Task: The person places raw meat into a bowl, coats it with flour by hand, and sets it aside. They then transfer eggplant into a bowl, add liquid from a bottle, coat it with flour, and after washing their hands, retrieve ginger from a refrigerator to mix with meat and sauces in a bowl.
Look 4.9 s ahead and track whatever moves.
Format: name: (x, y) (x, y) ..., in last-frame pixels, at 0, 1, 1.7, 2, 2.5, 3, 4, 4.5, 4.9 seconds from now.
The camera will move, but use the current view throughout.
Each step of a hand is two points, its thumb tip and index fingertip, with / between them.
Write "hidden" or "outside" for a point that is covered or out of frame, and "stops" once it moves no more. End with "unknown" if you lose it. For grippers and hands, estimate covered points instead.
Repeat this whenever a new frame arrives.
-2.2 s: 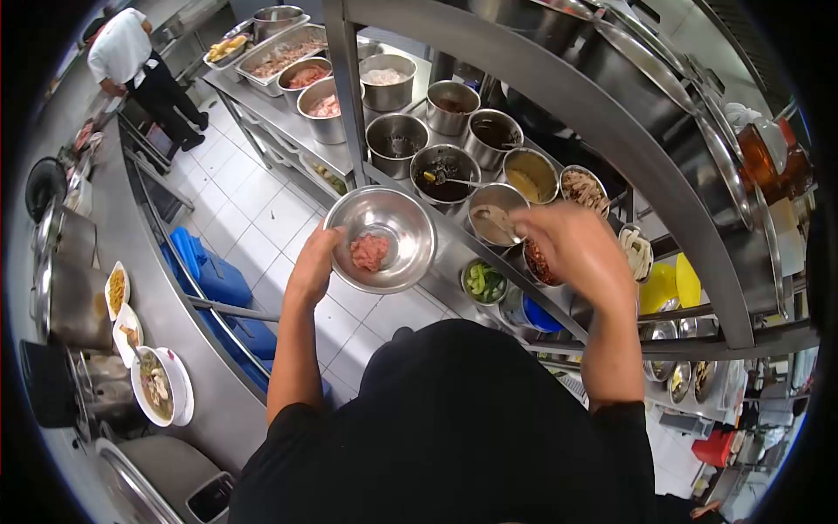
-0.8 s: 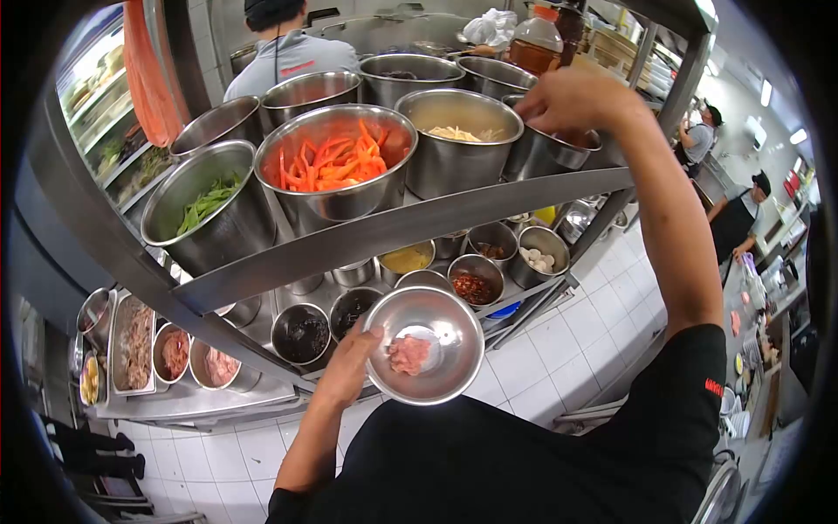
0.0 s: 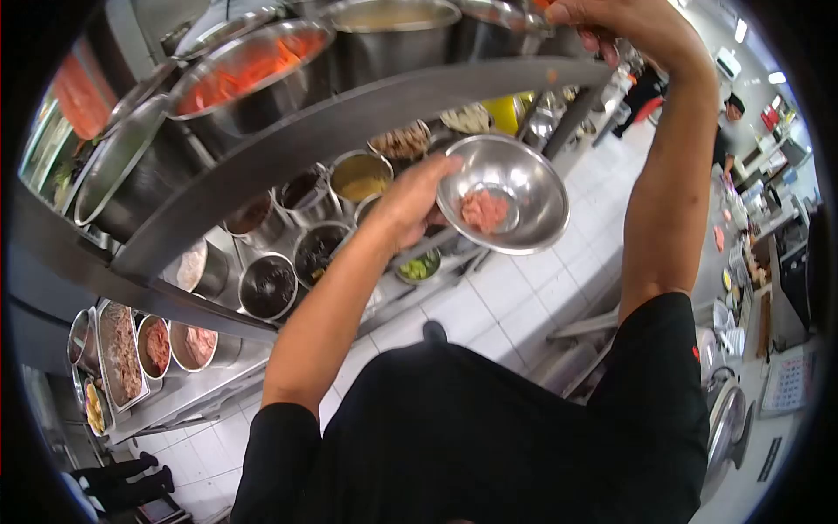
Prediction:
small steel mixing bowl: (503, 194) (383, 318) (316, 359) (320, 342) (322, 319) (312, 288) (297, 237) (316, 284) (316, 309)
handful of diced carrots and peppers: (541, 5) (381, 329) (320, 365) (324, 348) (324, 327) (317, 297) (302, 244) (322, 293) (320, 316)
metal spoon for black sauce: hidden (301, 199) (301, 199) (307, 193) (295, 197) (310, 185) (322, 208) (303, 187) (298, 196)
left hand: (457, 162)/(466, 171) (339, 318)/(339, 301) (278, 381)/(282, 363) (281, 365)/(282, 347) (283, 341)/(281, 324) (275, 308)/(275, 293) (276, 263)/(268, 243) (288, 309)/(283, 287) (292, 336)/(285, 313)
right hand: (555, 26)/(545, 13) (340, 235)/(335, 231) (333, 235)/(330, 232) (310, 172)/(306, 168) (281, 166)/(276, 162) (316, 165)/(319, 162) (343, 185)/(348, 190) (309, 169)/(312, 161) (268, 184)/(264, 178)

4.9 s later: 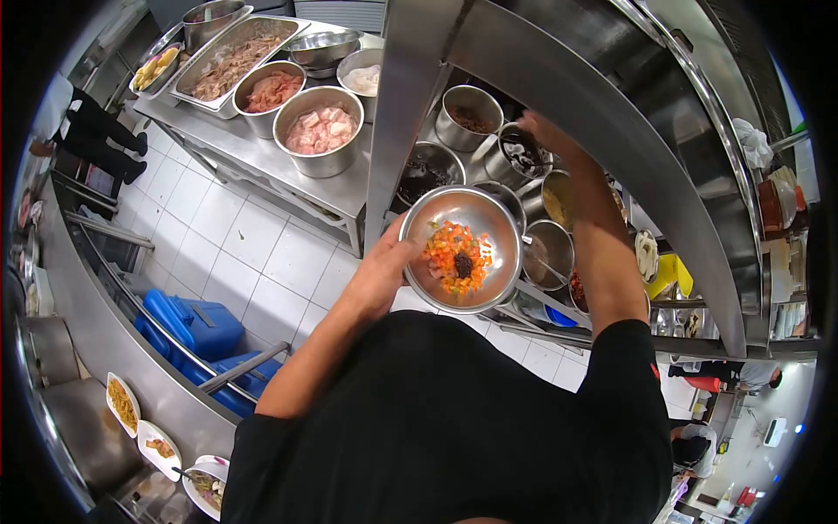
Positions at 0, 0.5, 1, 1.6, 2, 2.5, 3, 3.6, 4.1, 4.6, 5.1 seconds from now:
small steel mixing bowl: (461, 249) (449, 248) (453, 244) (455, 238) (452, 240) (457, 233) (463, 228) (584, 369) (659, 435) (674, 424) (667, 443)
handful of diced carrots and peppers: (457, 257) (445, 256) (450, 254) (452, 250) (448, 252) (453, 246) (461, 234) (580, 377) (654, 440) (670, 426) (665, 441)
metal spoon for brown paste: hidden hidden (458, 136) (453, 141) (457, 139) (499, 177) (500, 130) hidden hidden hidden hidden
left hand: (421, 242)/(429, 216) (409, 243)/(415, 213) (411, 237)/(417, 209) (414, 231)/(416, 208) (412, 233)/(413, 208) (418, 225)/(426, 200) (424, 229)/(428, 196) (590, 341)/(587, 321) (660, 413)/(652, 403) (675, 408)/(669, 404) (711, 374)/(707, 358)
right hand: (517, 120)/(517, 112) (489, 102)/(489, 93) (468, 126)/(468, 125) (469, 134)/(466, 134) (471, 137)/(467, 136) (529, 192)/(530, 185) (525, 140)/(524, 136) (625, 438)/(646, 415) (643, 456)/(652, 456) (661, 440)/(667, 441) (659, 452)/(662, 454)

